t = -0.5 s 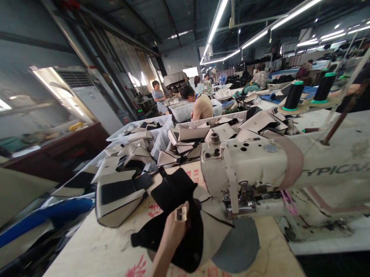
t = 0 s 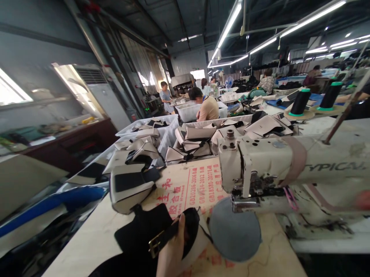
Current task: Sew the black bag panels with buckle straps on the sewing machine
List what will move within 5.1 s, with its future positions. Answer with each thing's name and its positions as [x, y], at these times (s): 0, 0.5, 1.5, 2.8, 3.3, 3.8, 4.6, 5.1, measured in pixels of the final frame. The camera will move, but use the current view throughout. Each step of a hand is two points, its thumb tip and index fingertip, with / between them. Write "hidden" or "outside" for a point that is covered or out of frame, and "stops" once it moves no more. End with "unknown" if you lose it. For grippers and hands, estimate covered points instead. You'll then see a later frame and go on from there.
black and beige bag panel with buckle strap: [155, 245] [146, 259] [210, 222] outside [233, 264] outside [236, 276] outside
small metal thread snips: hidden [235, 211] [239, 203] hidden hidden hidden hidden hidden
left hand: [185, 216]/[187, 234] [188, 238]/[189, 231] [200, 184]/[203, 195] unknown

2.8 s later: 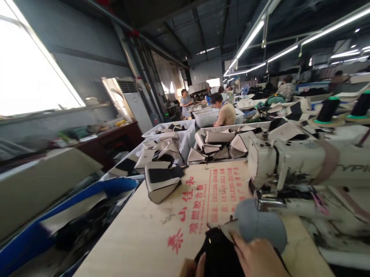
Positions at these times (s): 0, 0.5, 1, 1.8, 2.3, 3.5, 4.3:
black and beige bag panel with buckle strap: [223, 255] [260, 249] [269, 257] [267, 252] [274, 259] [274, 254] [279, 263]

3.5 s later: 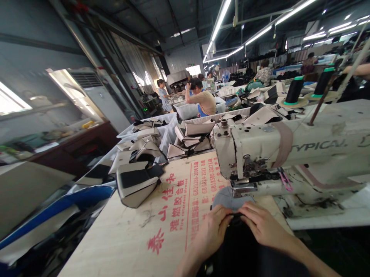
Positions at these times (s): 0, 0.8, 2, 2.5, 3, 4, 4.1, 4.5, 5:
black and beige bag panel with buckle strap: [240, 248] [245, 256] [226, 218] [213, 224] [207, 228] [205, 224] [205, 226] [207, 229] [208, 227]
right hand: [243, 218]/[237, 218] [246, 220]/[237, 217] [235, 190]/[229, 194] unknown

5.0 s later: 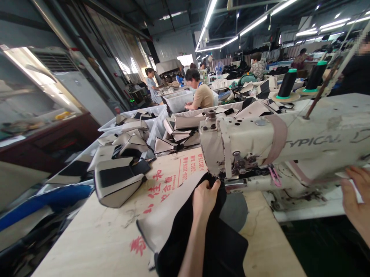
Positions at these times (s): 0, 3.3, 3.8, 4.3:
black and beige bag panel with buckle strap: [194, 231] [195, 224] [200, 219] [167, 239]
left hand: [218, 180]/[211, 193] [213, 180]/[211, 192] [214, 183]/[218, 169] [172, 240]/[166, 234]

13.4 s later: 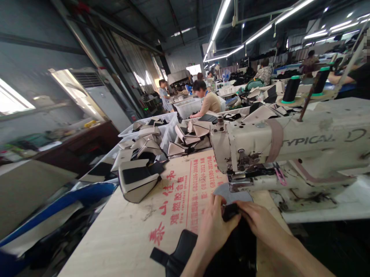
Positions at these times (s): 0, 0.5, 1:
left hand: [237, 217]/[229, 207] [227, 219]/[223, 209] [228, 211]/[227, 221]
right hand: [242, 213]/[232, 205] [227, 214]/[229, 215] [232, 220]/[235, 224]

